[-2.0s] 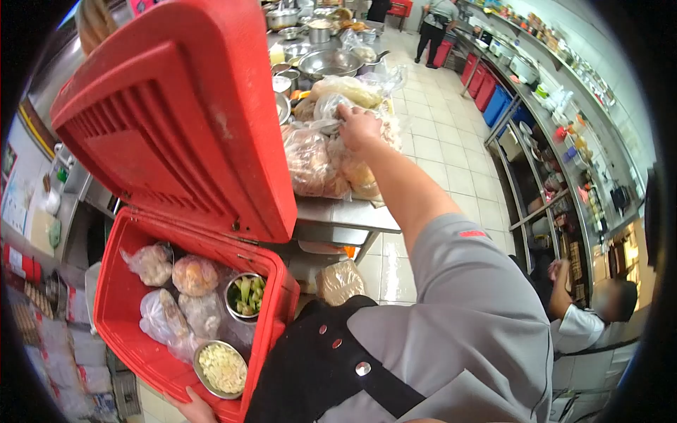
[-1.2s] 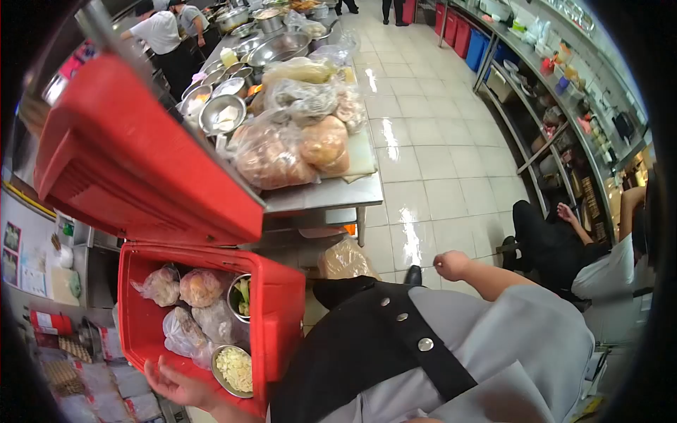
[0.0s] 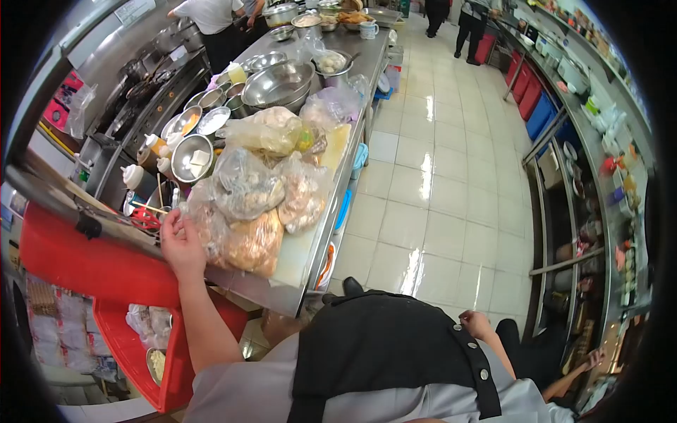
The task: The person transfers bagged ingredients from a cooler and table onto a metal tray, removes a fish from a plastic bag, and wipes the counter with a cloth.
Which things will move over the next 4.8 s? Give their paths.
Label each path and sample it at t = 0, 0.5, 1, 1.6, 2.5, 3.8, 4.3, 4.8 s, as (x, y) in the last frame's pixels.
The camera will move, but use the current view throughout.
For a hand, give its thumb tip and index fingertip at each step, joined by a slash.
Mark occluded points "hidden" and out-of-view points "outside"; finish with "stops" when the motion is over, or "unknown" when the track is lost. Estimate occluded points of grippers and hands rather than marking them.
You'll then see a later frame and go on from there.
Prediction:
clear bag of pinkish meat pieces: (208, 224) (208, 224) (208, 224) (208, 224) (200, 228) (209, 300) (275, 343) (343, 368)
clear bag of orange-brown fried pieces: hidden hidden hidden hidden (193, 181) (193, 181) (186, 228) (193, 229)
clear bag with yellow-green contents: (273, 135) (273, 135) (273, 135) (278, 126) (301, 132) stops
left hand: (186, 218)/(178, 211) (201, 207)/(193, 203) (185, 254)/(178, 255) (189, 296)/(185, 297) (189, 230)/(170, 234) (165, 291)/(167, 293) (257, 363)/(261, 364) (324, 371)/(327, 374)
right hand: (462, 320)/(461, 317) (439, 245)/(439, 245) (339, 130)/(334, 124) (275, 88)/(270, 92) (275, 118)/(265, 104) (308, 128)/(309, 129) (184, 195)/(184, 193) (180, 213)/(187, 204)

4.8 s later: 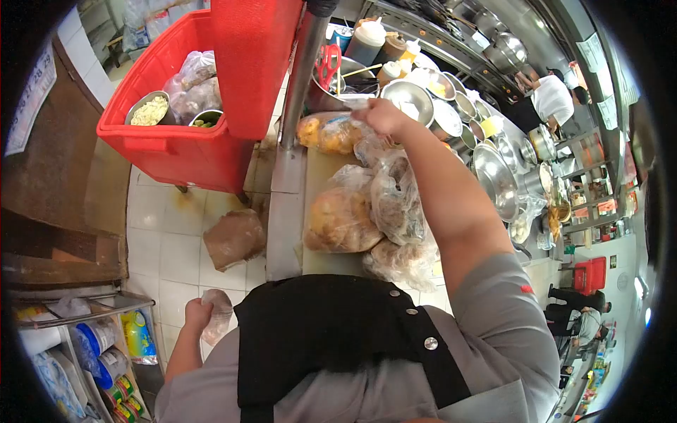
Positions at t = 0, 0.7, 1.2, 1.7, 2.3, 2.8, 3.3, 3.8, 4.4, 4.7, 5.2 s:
clear bag of pinkish meat pieces: (217, 315) hidden hidden (414, 293) (524, 297) (572, 274) (574, 241) (568, 232) (571, 232) (567, 228) (565, 229)
clear bag of orange-brown fried pieces: (334, 133) (522, 204) (486, 385) (498, 385) (496, 379) (532, 342) (567, 291) (558, 243) stops
left hand: (210, 305)/(207, 307) (229, 282)/(219, 283) (337, 284)/(324, 281) (426, 299)/(417, 293) (534, 295)/(530, 292) (582, 268)/(580, 267) (582, 236)/(580, 234) (572, 227)/(570, 224) (568, 237)/(572, 225) (561, 253)/(561, 240) (563, 264)/(564, 256)
right hand: (352, 114)/(361, 118) (563, 220)/(552, 214) (494, 392)/(492, 390) (505, 392)/(502, 392) (499, 385)/(496, 385) (534, 348)/(533, 349) (574, 295)/(572, 294) (564, 247)/(563, 245) (570, 241)/(572, 236) (567, 235)/(570, 226) (565, 234)/(568, 226)

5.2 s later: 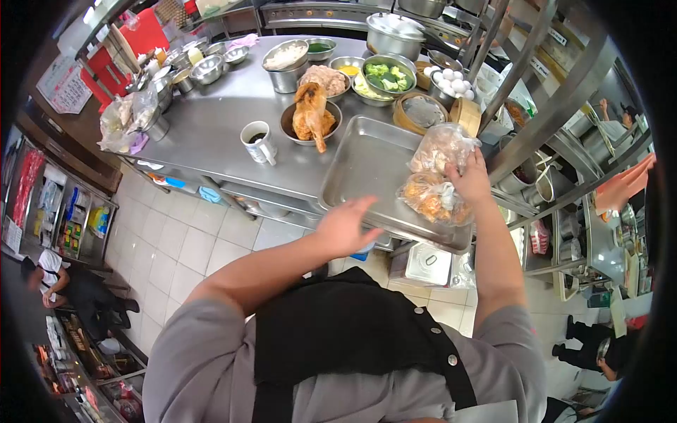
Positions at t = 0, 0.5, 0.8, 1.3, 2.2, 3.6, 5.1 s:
clear bag of grey seafood: (104, 126) (104, 126) (104, 126) (104, 126) (104, 126) (104, 119) (111, 197)
left hand: (376, 231)/(372, 198) (221, 279)/(217, 269) (168, 296)/(166, 292) (134, 264)/(133, 263) (133, 260)/(133, 266) (101, 167)/(102, 169) (94, 106)/(96, 107)
right hand: (451, 165)/(470, 149) (286, 257)/(287, 249) (182, 224)/(182, 217) (129, 139)/(131, 139) (87, 108)/(87, 108) (106, 109)/(109, 107) (89, 181)/(91, 180)

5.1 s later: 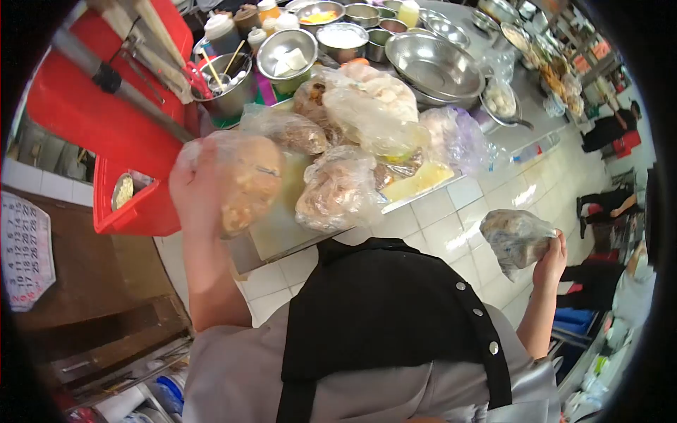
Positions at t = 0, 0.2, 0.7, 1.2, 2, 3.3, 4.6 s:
clear bag of grey seafood: (515, 239) (512, 250) (543, 271) (563, 261) (568, 261) (602, 147) (590, 98)
clear bag of light orange chicken pieces: (243, 182) (250, 175) (531, 166) (599, 160) (599, 124) (588, 110) (592, 114)
left hand: (209, 142)/(217, 143) (170, 148)/(190, 131) (581, 99)/(533, 68) (610, 118)/(607, 120) (605, 105)/(603, 106) (591, 113)/(589, 106) (590, 123)/(589, 117)
right hand: (553, 235)/(549, 232) (547, 246)/(544, 242) (560, 269)/(560, 269) (581, 265)/(581, 264) (579, 263)/(578, 262) (613, 145)/(613, 143) (593, 95)/(592, 92)

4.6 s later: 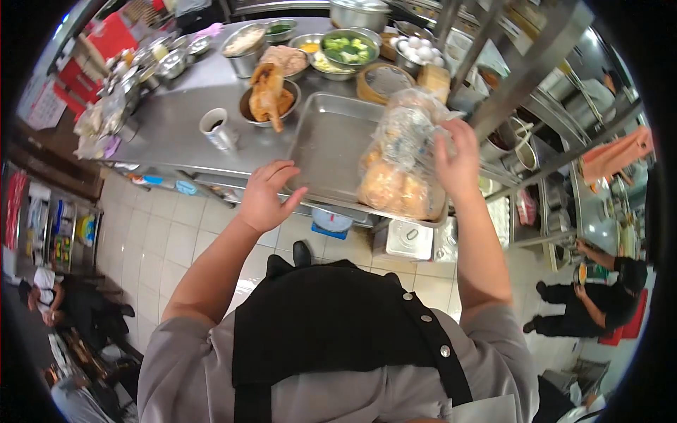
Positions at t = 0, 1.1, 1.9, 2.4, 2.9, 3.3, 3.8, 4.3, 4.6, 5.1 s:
clear bag with yellow-green contents: hidden (88, 127) (88, 127) (90, 129) (92, 123) (83, 124) (95, 126) (89, 128) (92, 130) (77, 109)
knotted bag of pale fish fillets: hidden (96, 115) (96, 115) (96, 115) (96, 115) (96, 115) (96, 115) (96, 117) (84, 114) (71, 126)
left hand: (302, 190)/(295, 172) (136, 290)/(137, 291) (131, 299)/(136, 305) (106, 285)/(105, 288) (93, 238)/(95, 240) (75, 157)/(76, 157) (87, 121)/(92, 120) (81, 130)/(86, 130) (86, 124)/(90, 122) (71, 96)/(76, 92)
right hand: (442, 136)/(446, 125) (112, 221)/(113, 221) (58, 128)/(59, 126) (84, 127)/(87, 109) (88, 100)/(92, 100) (80, 107)/(83, 107) (78, 108)/(82, 101) (92, 109)/(97, 105) (81, 103)/(85, 100) (66, 112)/(69, 110)

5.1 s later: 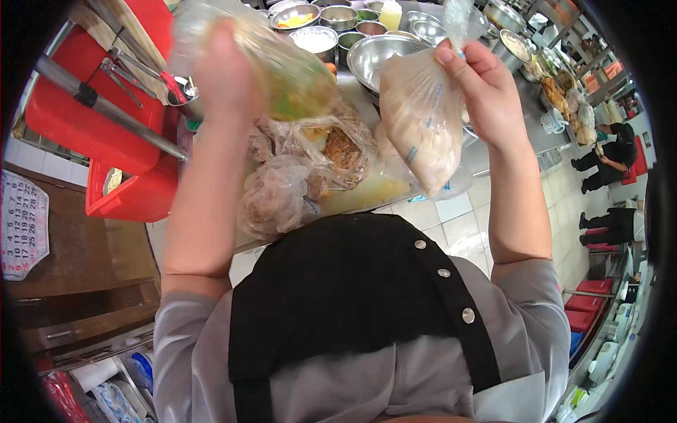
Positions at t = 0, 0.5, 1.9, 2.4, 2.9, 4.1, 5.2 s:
clear bag with yellow-green contents: (286, 79) (196, 166) (195, 122) (181, 124) (404, 3) (594, 104) (575, 99)
knotted bag of pale fish fillets: (423, 118) (405, 120) (532, 185) (533, 245) (561, 263) (595, 253) (580, 134)
large clear bag of brown fried food: (333, 151) (333, 151) (284, 94) (294, 75) (544, 85) (598, 125) (593, 111)
left hand: (230, 28)/(239, 25) (171, 117)/(168, 105) (184, 4)/(180, 15) (171, 0)/outside unknown
right hand: (441, 53)/(431, 52) (426, 58)/(417, 57) (587, 173)/(584, 158) (583, 225)/(577, 219) (585, 257)/(581, 256) (611, 250)/(609, 250) (584, 132)/(584, 124)

